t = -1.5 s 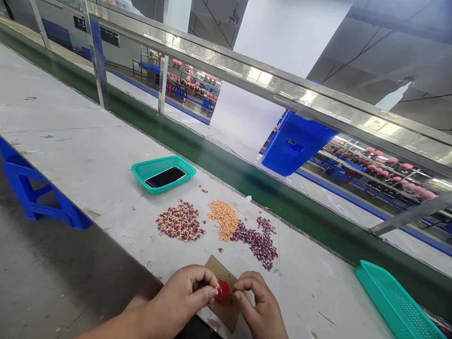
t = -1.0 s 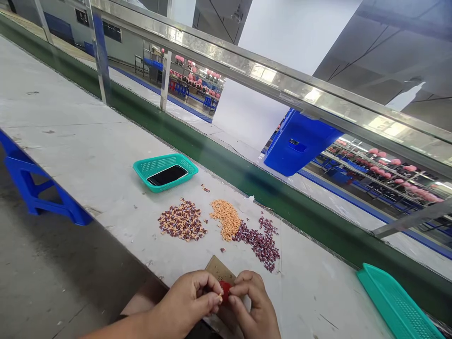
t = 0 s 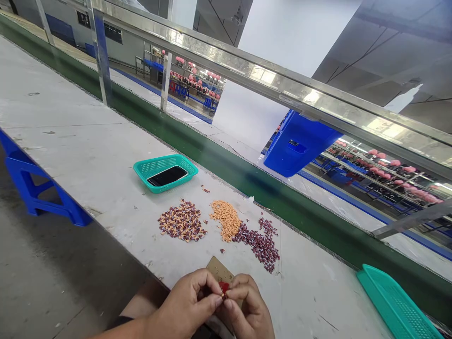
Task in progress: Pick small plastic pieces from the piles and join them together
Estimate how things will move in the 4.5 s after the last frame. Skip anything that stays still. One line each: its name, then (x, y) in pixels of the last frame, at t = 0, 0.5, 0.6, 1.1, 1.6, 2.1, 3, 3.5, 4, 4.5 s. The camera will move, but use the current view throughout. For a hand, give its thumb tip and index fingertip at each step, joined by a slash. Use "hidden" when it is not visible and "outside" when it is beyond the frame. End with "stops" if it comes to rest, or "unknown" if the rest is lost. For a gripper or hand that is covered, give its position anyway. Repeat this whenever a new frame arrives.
small orange plastic piece: hidden hidden hidden hidden hidden hidden (229, 296) (225, 325) (217, 311) (217, 304)
small purple plastic piece: hidden hidden hidden hidden (246, 246) (239, 267) (232, 311) (238, 315) (245, 319) (230, 293)
left hand: (224, 298)/(218, 301) (215, 290)/(216, 294) (207, 272)/(209, 277) (209, 224)/(209, 229) (223, 229)/(222, 232) (227, 260)/(235, 266) (232, 300)/(228, 297) (220, 333)/(223, 330) (216, 321)/(216, 309) (216, 311)/(215, 302)
right hand: (228, 302)/(224, 303) (226, 294)/(224, 289) (234, 277)/(232, 269) (240, 241)/(234, 241) (248, 245)/(246, 248) (240, 264)/(238, 265) (230, 312)/(229, 312) unknown

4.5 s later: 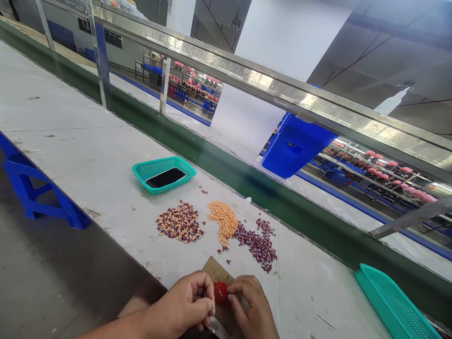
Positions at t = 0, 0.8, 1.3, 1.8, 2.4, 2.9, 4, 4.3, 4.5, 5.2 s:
small purple plastic piece: (227, 293) (220, 299) (220, 299) (222, 301) hidden hidden hidden hidden hidden hidden
small orange plastic piece: hidden hidden hidden hidden hidden hidden (226, 261) (213, 273) (214, 280) (220, 294)
small purple plastic piece: hidden hidden hidden hidden hidden hidden (234, 281) (224, 291) stops
left hand: (213, 310)/(212, 301) (220, 311)/(213, 304) (223, 301)/(214, 302) (224, 305)/(215, 308) (198, 240)/(198, 246) (221, 242)/(223, 246) (230, 270)/(225, 269) (216, 275)/(213, 276) (216, 283)/(213, 284) (224, 295)/(219, 298)
right hand: (230, 296)/(226, 299) (223, 304)/(221, 304) (223, 302)/(221, 304) (223, 305)/(222, 307) (240, 270)/(236, 267) (232, 262)/(228, 265) (234, 282)/(234, 286) (228, 291)/(225, 296) stops

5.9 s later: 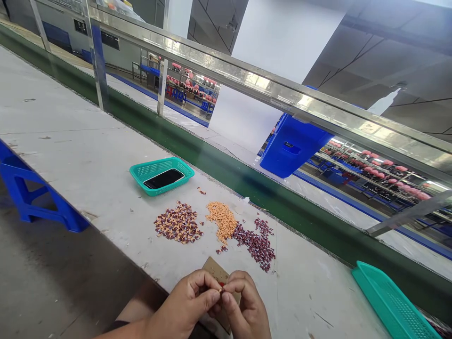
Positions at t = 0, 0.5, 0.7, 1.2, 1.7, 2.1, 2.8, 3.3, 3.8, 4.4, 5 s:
small orange plastic piece: hidden hidden hidden hidden hidden hidden (226, 271) (210, 281) (217, 293) stops
small purple plastic piece: hidden hidden hidden hidden hidden hidden (234, 284) (223, 292) (223, 290) (220, 290) (221, 293)
left hand: (224, 291)/(217, 298) (217, 281)/(214, 288) (196, 236)/(196, 243) (220, 244)/(222, 249) (221, 243)/(222, 247) (222, 243)/(223, 249) (232, 276)/(224, 274) (214, 284)/(210, 287) (221, 296)/(217, 299) stops
right hand: (225, 295)/(223, 296) (226, 286)/(224, 282) (242, 261)/(237, 257) (233, 250)/(229, 253) (233, 252)/(230, 253) (234, 247)/(230, 252) (232, 282)/(233, 288) (229, 295)/(224, 297) (227, 292)/(223, 295) (224, 290)/(221, 295) (227, 291)/(221, 298)

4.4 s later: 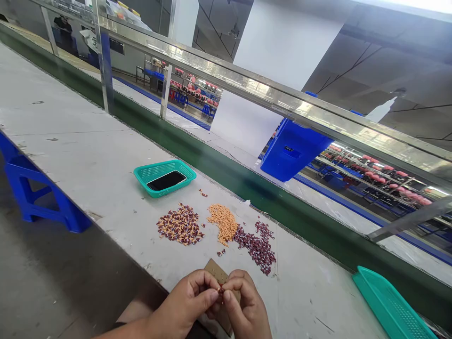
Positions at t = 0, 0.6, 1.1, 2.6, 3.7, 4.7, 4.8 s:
small orange plastic piece: hidden hidden hidden hidden (233, 281) (218, 289) (219, 291)
small purple plastic piece: hidden hidden hidden (250, 256) (240, 291) (225, 291) (222, 291)
left hand: (223, 294)/(216, 298) (223, 295)/(216, 300) (225, 297)/(218, 303) (220, 239)/(222, 244) (226, 282)/(235, 288) (224, 292)/(219, 295) (224, 294)/(219, 296)
right hand: (226, 291)/(222, 296) (228, 292)/(223, 299) (226, 298)/(221, 302) (252, 258)/(249, 259) (244, 291)/(239, 291) (227, 295)/(224, 297) (225, 294)/(223, 295)

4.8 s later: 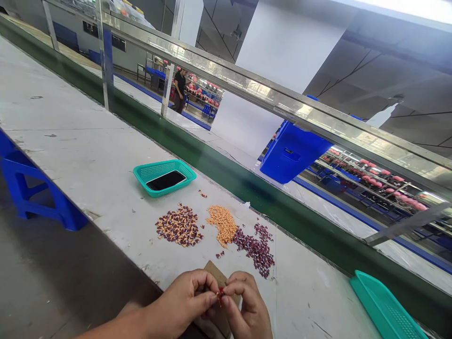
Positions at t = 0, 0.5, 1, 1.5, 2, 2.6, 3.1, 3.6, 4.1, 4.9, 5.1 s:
small orange plastic piece: hidden hidden hidden hidden hidden hidden hidden (228, 300) (207, 282) (212, 300) (213, 299)
small purple plastic piece: hidden hidden hidden hidden hidden hidden (245, 266) (240, 287) (235, 310) (221, 297) (218, 298)
left hand: (223, 298)/(217, 300) (223, 297)/(217, 301) (224, 297)/(216, 300) (221, 298)/(218, 301) (200, 226)/(203, 229) (228, 245)/(229, 249) (236, 260)/(242, 266) (223, 304)/(228, 302) (209, 289)/(205, 286) (216, 304)/(211, 301) (219, 303)/(210, 303)
right hand: (224, 297)/(222, 298) (223, 298)/(221, 299) (225, 298)/(223, 299) (221, 299)/(219, 299) (244, 255)/(238, 252) (243, 251)/(240, 254) (243, 263)/(245, 271) (235, 309)/(231, 313) (237, 308)/(231, 308) (223, 301)/(221, 305) (220, 300)/(218, 304)

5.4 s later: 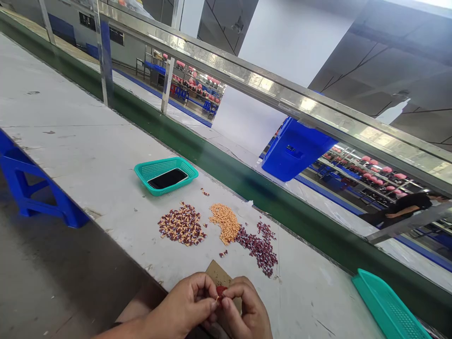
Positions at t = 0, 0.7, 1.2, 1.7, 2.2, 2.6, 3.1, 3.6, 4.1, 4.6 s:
small orange plastic piece: hidden hidden hidden hidden hidden hidden (231, 299) (222, 318) (220, 303) (221, 301)
small purple plastic piece: hidden hidden hidden hidden hidden (251, 265) (236, 306) (228, 325) (226, 298) (226, 299)
left hand: (225, 302)/(214, 302) (224, 304)/(214, 305) (215, 289)/(213, 293) (200, 222)/(197, 228) (217, 232)/(219, 238) (226, 240)/(228, 245) (225, 299)/(232, 304) (220, 327)/(223, 322) (220, 311)/(218, 302) (228, 309)/(219, 303)
right hand: (223, 300)/(222, 304) (226, 301)/(222, 309) (229, 297)/(226, 289) (262, 266)/(256, 265) (263, 261)/(256, 264) (254, 264)/(249, 267) (242, 307)/(235, 306) (233, 326)/(228, 324) (228, 301)/(226, 306) (228, 303)/(226, 305)

